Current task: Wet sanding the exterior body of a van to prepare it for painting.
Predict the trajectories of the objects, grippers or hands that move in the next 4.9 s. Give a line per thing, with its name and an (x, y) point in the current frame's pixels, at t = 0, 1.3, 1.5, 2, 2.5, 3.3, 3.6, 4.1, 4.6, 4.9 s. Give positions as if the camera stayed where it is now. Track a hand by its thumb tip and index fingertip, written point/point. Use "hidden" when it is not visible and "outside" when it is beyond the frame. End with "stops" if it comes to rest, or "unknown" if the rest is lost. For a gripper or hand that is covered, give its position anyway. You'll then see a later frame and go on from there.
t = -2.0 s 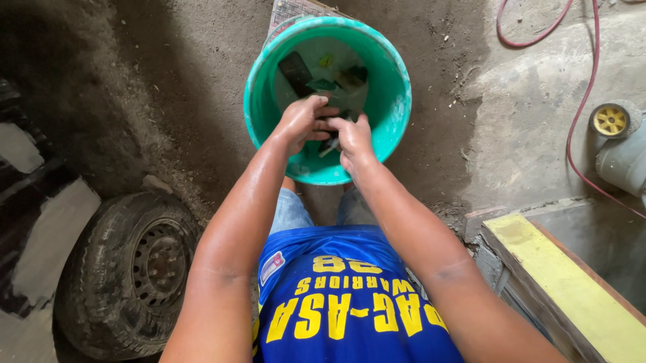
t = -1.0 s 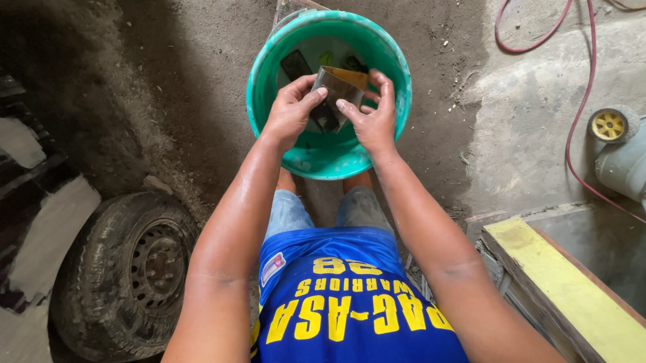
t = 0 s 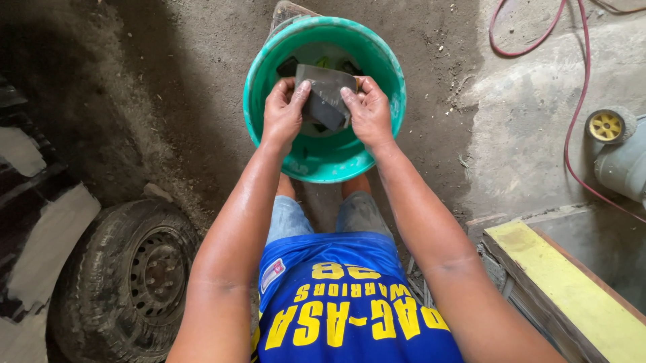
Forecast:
folded dark sandpaper sheet: (326, 91) (333, 105) (326, 111) (351, 105) (349, 115) (357, 101) (366, 106) (379, 93) (311, 150) (197, 229)
dark gray and yellow rag: (327, 61) (327, 61) (327, 61) (327, 61) (328, 80) (330, 102) (336, 136) (349, 153) (233, 302) outside
left hand: (306, 85)/(307, 83) (318, 89)/(319, 81) (320, 94)/(315, 76) (315, 136)/(311, 121) (326, 83)/(322, 77) (341, 87)/(317, 67) (359, 104)/(346, 81) (339, 117)/(327, 116) (257, 150)/(246, 147) (170, 238)/(172, 209)
right hand: (341, 92)/(344, 82) (347, 107)/(345, 95) (341, 123)/(340, 124) (365, 115)/(364, 109) (360, 128)/(354, 120) (349, 97)/(343, 81) (368, 107)/(363, 95) (376, 106)/(380, 92) (302, 155)/(292, 131) (193, 241)/(186, 226)

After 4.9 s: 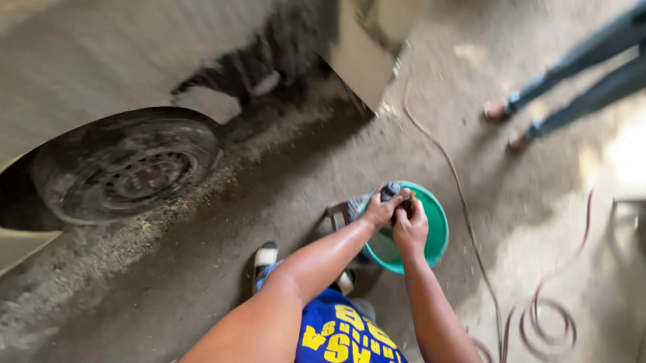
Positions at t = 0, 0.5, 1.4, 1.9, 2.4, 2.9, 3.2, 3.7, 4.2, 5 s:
folded dark sandpaper sheet: (408, 205) (318, 173) outside outside outside outside outside outside outside outside
dark gray and yellow rag: (391, 193) (278, 182) outside outside outside hidden outside outside outside outside
left hand: (404, 195)/(399, 192) (271, 150)/(279, 153) outside outside unknown
right hand: (401, 206)/(403, 200) (311, 171)/(312, 158) outside outside outside outside outside outside outside outside

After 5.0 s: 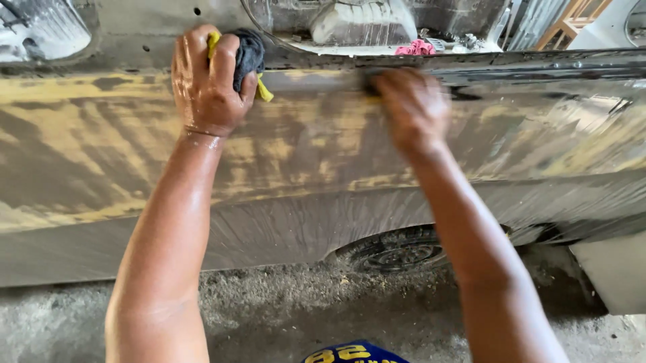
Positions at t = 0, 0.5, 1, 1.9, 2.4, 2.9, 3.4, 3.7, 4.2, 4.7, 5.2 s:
folded dark sandpaper sheet: (380, 84) (327, 89) (310, 81) (418, 83) (374, 82) (366, 84) (472, 81) (315, 83) (361, 74) (476, 72) (465, 76)
dark gray and yellow rag: (245, 58) (252, 54) (245, 53) (242, 56) (245, 60) (244, 60) (243, 58) (245, 56) (238, 54) (227, 53) (229, 53)
left hand: (246, 71)/(230, 45) (252, 67)/(237, 40) (243, 68)/(229, 40) (245, 66)/(227, 42) (251, 66)/(230, 40) (250, 65)/(227, 43) (248, 66)/(227, 41) (252, 62)/(228, 39) (246, 59)/(222, 36) (237, 58)/(214, 34) (235, 58)/(212, 31)
right hand: (390, 89)/(377, 77) (345, 94)/(334, 82) (331, 90)/(321, 75) (417, 85)/(416, 73) (383, 83)/(374, 75) (363, 83)/(355, 74) (465, 84)/(461, 72) (325, 89)/(316, 71) (368, 75)/(364, 64) (461, 82)/(454, 66) (449, 91)/(442, 72)

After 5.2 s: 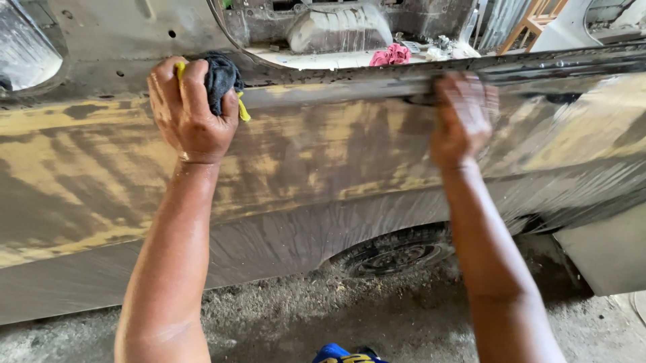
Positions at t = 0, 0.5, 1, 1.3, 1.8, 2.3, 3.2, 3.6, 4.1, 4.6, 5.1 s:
folded dark sandpaper sheet: (444, 89) (351, 104) (294, 100) (464, 95) (359, 101) (289, 103) (423, 97) (382, 105) (318, 112) (315, 102) (402, 91)
dark gray and yellow rag: (220, 82) (220, 81) (222, 80) (216, 84) (206, 86) (211, 84) (209, 83) (213, 84) (212, 87) (214, 90) (208, 88)
left hand: (226, 85)/(203, 62) (226, 86)/(204, 66) (225, 84)/(203, 62) (227, 80)/(197, 61) (230, 79)/(192, 69) (223, 83)/(194, 67) (221, 83)/(197, 67) (224, 87)/(200, 69) (221, 91)/(197, 72) stops
right hand: (431, 103)/(423, 86) (351, 112)/(338, 100) (309, 110)/(290, 96) (443, 108)/(437, 90) (357, 110)/(348, 96) (303, 116)/(286, 100) (386, 118)/(378, 101) (378, 113)/(369, 98) (317, 122)/(302, 111) (319, 107)/(314, 98) (400, 94)/(398, 84)

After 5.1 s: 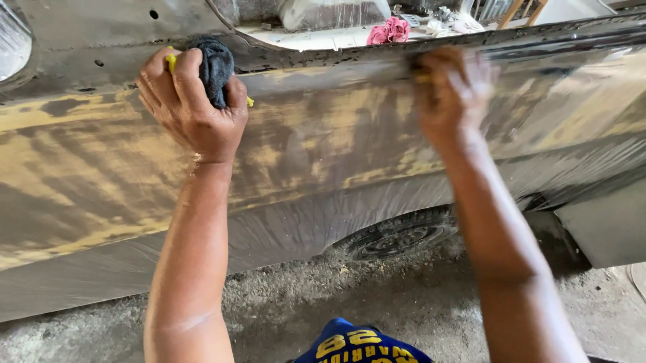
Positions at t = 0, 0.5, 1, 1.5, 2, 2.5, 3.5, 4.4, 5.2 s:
folded dark sandpaper sheet: (428, 69) (507, 61) (419, 67) (267, 90) (411, 79) (475, 77) (552, 80) (326, 108) (268, 165)
dark gray and yellow rag: (213, 70) (209, 68) (209, 65) (210, 70) (206, 72) (204, 72) (513, 57) (219, 100) (277, 211)
left hand: (223, 72)/(197, 52) (220, 71)/(192, 51) (220, 69)/(192, 49) (223, 70)/(191, 51) (221, 71)/(188, 55) (216, 69)/(186, 56) (497, 61)/(497, 45) (235, 95)/(211, 105) (270, 183)/(279, 178)
right hand: (426, 72)/(425, 60) (495, 60)/(490, 56) (419, 69)/(410, 61) (286, 98)/(275, 84) (402, 76)/(398, 69) (447, 87)/(441, 72) (550, 89)/(549, 74) (342, 114)/(332, 95) (283, 193)/(297, 150)

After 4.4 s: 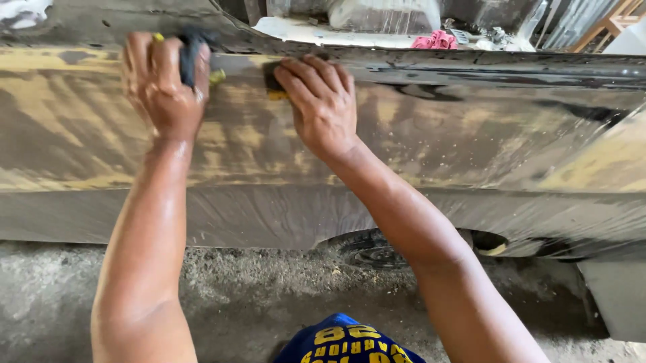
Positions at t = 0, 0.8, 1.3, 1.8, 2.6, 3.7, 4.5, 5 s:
folded dark sandpaper sheet: (283, 79) (236, 127) (130, 101) (225, 54) (170, 52) (210, 46) (239, 112) (163, 44)
dark gray and yellow rag: (192, 58) (239, 171) (244, 156) (338, 22) (356, 26) (348, 25) (282, 129) (366, 39)
left hand: (206, 56)/(185, 62) (237, 145)/(248, 143) (140, 114)/(146, 109) (242, 79)/(238, 52) (180, 67)/(179, 44) (202, 54)/(202, 52) (231, 134)/(233, 109) (155, 53)/(148, 34)
right hand: (300, 88)/(288, 66) (241, 154)/(262, 117) (237, 156)/(254, 140) (324, 28)/outside (338, 36)/(374, 1) (333, 34)/(367, 5) (267, 117)/(264, 96) (349, 33)/(353, 18)

